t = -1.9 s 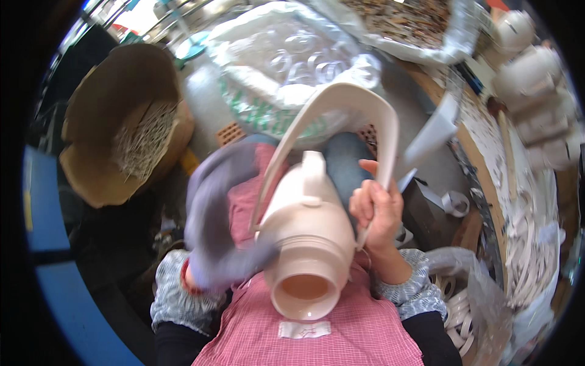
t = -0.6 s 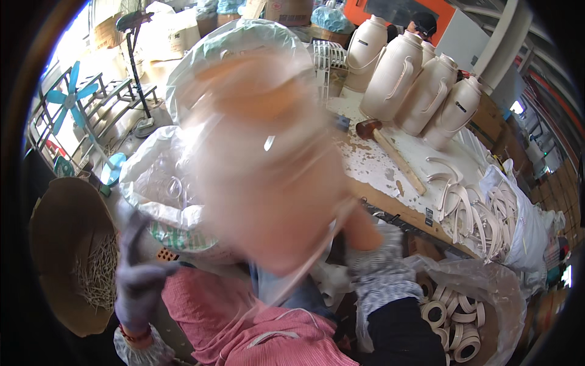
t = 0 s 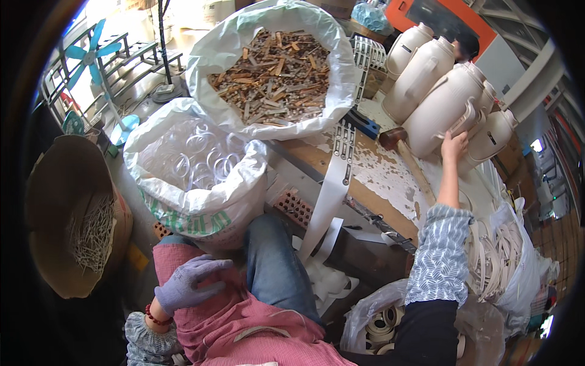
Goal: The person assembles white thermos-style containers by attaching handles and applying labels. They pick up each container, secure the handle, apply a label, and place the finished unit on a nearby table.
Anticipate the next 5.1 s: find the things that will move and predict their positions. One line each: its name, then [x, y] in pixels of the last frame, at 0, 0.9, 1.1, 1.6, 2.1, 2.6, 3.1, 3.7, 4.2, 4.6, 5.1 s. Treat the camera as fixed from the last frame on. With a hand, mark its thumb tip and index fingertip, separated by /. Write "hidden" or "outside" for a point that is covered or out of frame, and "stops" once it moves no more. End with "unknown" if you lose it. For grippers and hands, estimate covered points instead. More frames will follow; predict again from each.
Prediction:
white thermos with carrying handle: [443, 110] hidden hidden hidden [424, 99] stops
white thermos shell with side handle: hidden outside outside outside [162, 292] [204, 273] [200, 268] [198, 271] [207, 270] [189, 287] [105, 320]
small black label: hidden [333, 173] [308, 175] [248, 194] [178, 207] [201, 215] [194, 259] [192, 256] [197, 251] [182, 316] hidden
left hand: [220, 291]/[226, 266] outside outside outside [97, 294]/[96, 266] [175, 263]/[153, 231] [178, 253]/[169, 230] [188, 259]/[169, 227] [162, 203]/[165, 203] [92, 246]/[115, 237] unknown
right hand: [444, 128]/[460, 130] [347, 173]/[349, 167] [325, 176]/[325, 169] [255, 192]/[251, 188] [207, 283]/[201, 206] [205, 250]/[207, 209] [200, 250]/[201, 246] [200, 247]/[203, 246] [194, 256]/[206, 239] [221, 244]/[217, 240] [186, 217]/[182, 209]

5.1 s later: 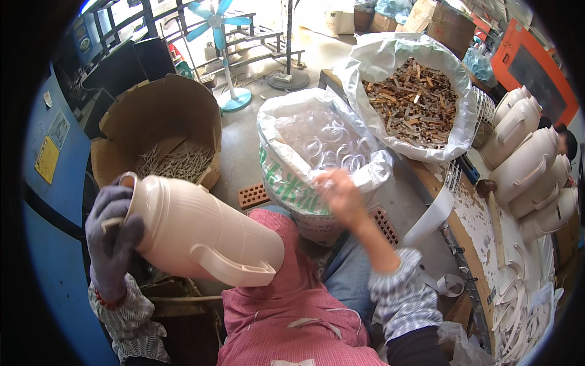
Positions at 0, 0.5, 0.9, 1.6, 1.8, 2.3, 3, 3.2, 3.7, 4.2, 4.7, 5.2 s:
white thermos shell with side handle: [203, 233] [136, 176] [278, 200] [343, 252] [344, 254] [347, 257] [315, 286] [320, 295] [314, 296] [314, 300] [316, 301] [316, 270]
clear plastic ring: hidden [369, 158] [402, 186] [379, 254] hidden hidden hidden hidden hidden hidden hidden hidden
copper handle trim strip: hidden hidden hidden hidden hidden hidden hidden [426, 117] [314, 243] [313, 252] [314, 253] [415, 130]
left hand: [142, 218]/[140, 212] [126, 153]/[107, 132] [254, 236]/[242, 218] [380, 279]/[397, 208] [378, 285]/[399, 216] [383, 292]/[413, 240] [291, 271]/[301, 245] [313, 261]/[314, 249] [312, 254]/[311, 239] [306, 264]/[311, 253] [311, 256]/[304, 260] [296, 288]/[302, 267]
right hand: [320, 187]/[319, 180] [365, 160]/[364, 158] [394, 182]/[387, 188] [385, 264]/[382, 259] [378, 269]/[376, 264] [386, 287]/[380, 282] [413, 127]/[411, 126] [427, 118]/[427, 115] [327, 245]/[319, 235] [325, 258]/[321, 247] [326, 253]/[325, 241] [415, 135]/[414, 130]

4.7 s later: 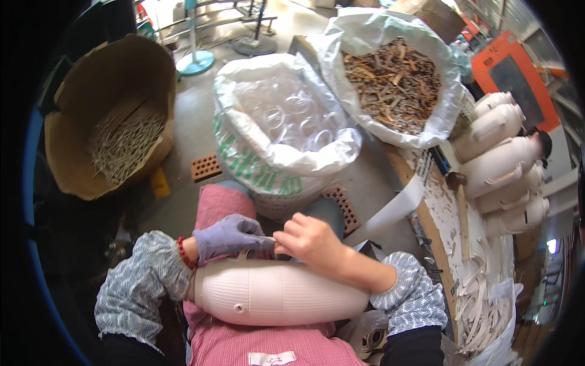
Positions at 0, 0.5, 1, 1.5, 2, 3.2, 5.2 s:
white thermos shell with side handle: [276, 293] [276, 265] [259, 291] [259, 291] [247, 271] [397, 235] [226, 186]
copper handle trim strip: [272, 242] [392, 112] hidden hidden hidden hidden hidden
copper handle trim strip: hidden hidden [266, 229] [264, 276] [249, 317] [427, 206] [216, 121]
mallet with wooden handle: [461, 206] [461, 206] [461, 206] [461, 206] [461, 206] [461, 196] [475, 246]
left hand: [269, 245]/[261, 248] [256, 289]/[261, 264] [256, 242]/[259, 220] [252, 269]/[252, 243] [229, 322]/[239, 308] [374, 157]/[373, 161] [136, 176]/[140, 164]
right hand: [285, 242]/[285, 229] [391, 117]/[390, 112] [280, 234]/[271, 220] [269, 272]/[256, 262] [262, 326]/[257, 314] [452, 192]/[459, 187] [311, 338]/[292, 318]

